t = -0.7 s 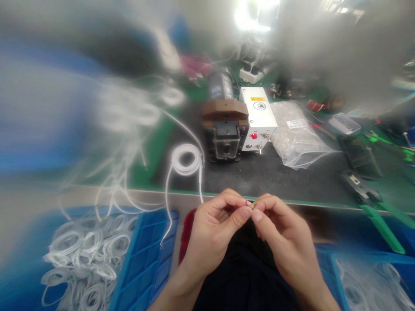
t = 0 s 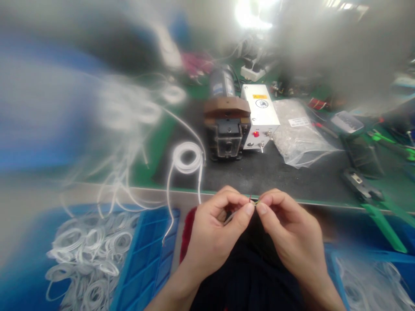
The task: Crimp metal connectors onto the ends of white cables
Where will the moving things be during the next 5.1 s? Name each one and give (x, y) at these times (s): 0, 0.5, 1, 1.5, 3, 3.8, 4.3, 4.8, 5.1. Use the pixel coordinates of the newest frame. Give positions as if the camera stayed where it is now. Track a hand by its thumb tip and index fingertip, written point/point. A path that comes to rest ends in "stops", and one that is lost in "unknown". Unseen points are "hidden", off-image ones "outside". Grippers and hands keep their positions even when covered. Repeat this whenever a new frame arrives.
left hand: (251, 206)/(251, 212) (250, 204)/(250, 210) (252, 205)/(252, 212) (253, 207)/(254, 212) (257, 211)/(259, 217) (254, 210)/(256, 218) (256, 213)/(259, 222) stops
right hand: (259, 204)/(260, 212) (258, 205)/(259, 214) (263, 203)/(263, 205) (262, 207)/(266, 221) (263, 205)/(265, 214) (264, 205)/(266, 216) stops

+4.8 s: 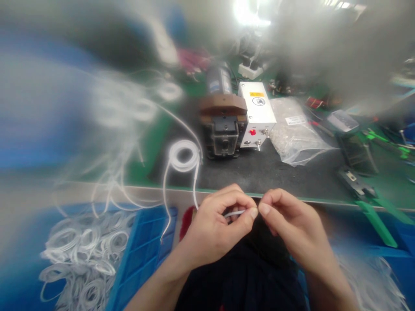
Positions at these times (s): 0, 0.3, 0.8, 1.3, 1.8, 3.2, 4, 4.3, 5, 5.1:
left hand: (253, 210)/(255, 218) (252, 210)/(255, 218) (251, 205)/(253, 213) (252, 206)/(254, 213) (251, 208)/(253, 217) (253, 206)/(255, 211) (251, 201)/(250, 209) (250, 201)/(250, 208) (255, 208)/(256, 215) (262, 208)/(263, 214)
right hand: (260, 205)/(263, 216) (261, 206)/(263, 214) (260, 201)/(262, 214) (260, 203)/(261, 213) (258, 205)/(260, 214) (258, 201)/(260, 210) (255, 202)/(254, 206) (255, 201)/(254, 206) (262, 205)/(262, 214) (270, 208)/(269, 214)

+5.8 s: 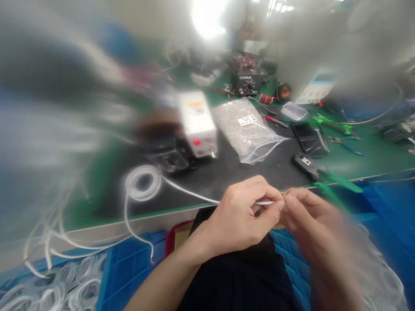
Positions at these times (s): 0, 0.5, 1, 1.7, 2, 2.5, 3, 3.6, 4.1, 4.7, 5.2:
coiled white cable: (156, 185) (164, 188) (167, 187) (170, 187) (171, 186) (172, 187) (170, 186) (170, 186) (170, 187) (171, 187) (166, 186)
green-handled crimping pliers: (319, 176) (319, 176) (319, 176) (319, 176) (323, 175) (298, 195) (288, 196) (288, 196) (289, 196) (290, 199) (298, 184)
left hand: (281, 204)/(284, 208) (290, 212)/(292, 217) (279, 204)/(282, 211) (278, 198)/(278, 204) (279, 196)/(276, 203) (281, 200)/(284, 206) (278, 201)/(281, 206) (276, 201)/(281, 206) (276, 201)/(280, 206) (278, 203)/(282, 208) (274, 197)/(271, 206)
right hand: (288, 199)/(287, 207) (297, 209)/(296, 220) (287, 198)/(287, 207) (318, 194)/(342, 174) (323, 196)/(338, 179) (286, 229)/(280, 222) (279, 225)/(280, 227) (275, 222)/(276, 224) (277, 221)/(277, 222) (276, 223)/(276, 220) unknown

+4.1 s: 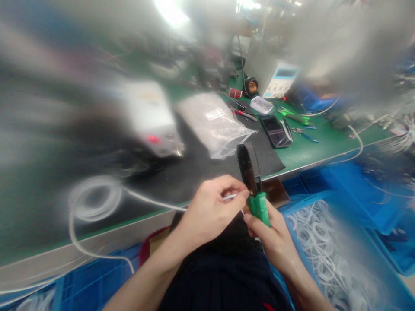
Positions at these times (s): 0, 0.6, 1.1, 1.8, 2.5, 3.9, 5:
coiled white cable: (116, 197) (117, 197) (110, 197) (104, 193) (97, 189) (103, 195) (102, 196)
green-handled crimping pliers: (255, 187) (256, 190) (265, 174) (272, 161) (275, 164) stops
small clear and metal connector: hidden hidden hidden hidden hidden (220, 195) (214, 204)
left hand: (243, 194)/(248, 198) (245, 196)/(249, 199) (240, 191)/(239, 200) unknown

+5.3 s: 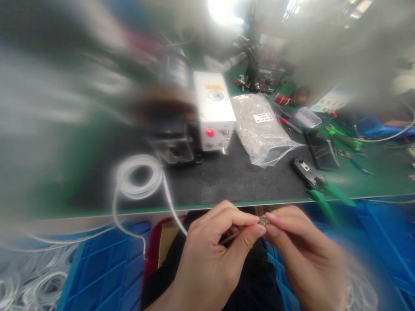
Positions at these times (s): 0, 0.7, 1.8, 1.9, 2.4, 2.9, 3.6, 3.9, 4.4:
coiled white cable: (156, 178) (157, 179) (150, 181) (147, 182) (141, 182) (142, 181) (150, 182) stops
small clear and metal connector: (263, 221) (262, 226) (233, 199) (230, 194) (199, 185) (188, 188) (181, 167) (181, 166) (180, 164)
left hand: (257, 228)/(260, 233) (256, 229)/(263, 232) (233, 210)/(223, 187) (229, 206)/(217, 181) (187, 183)/(197, 176) (185, 188)/(187, 184) (124, 199)/(99, 188) (98, 184)/(78, 177) (95, 182)/(82, 176)
right hand: (266, 230)/(267, 225) (267, 233)/(268, 231) (232, 231)/(232, 220) (215, 236)/(214, 230) (198, 218)/(194, 235) (187, 209)/(186, 224) (183, 181)/(185, 198) (183, 180)/(185, 196) (180, 170)/(182, 186)

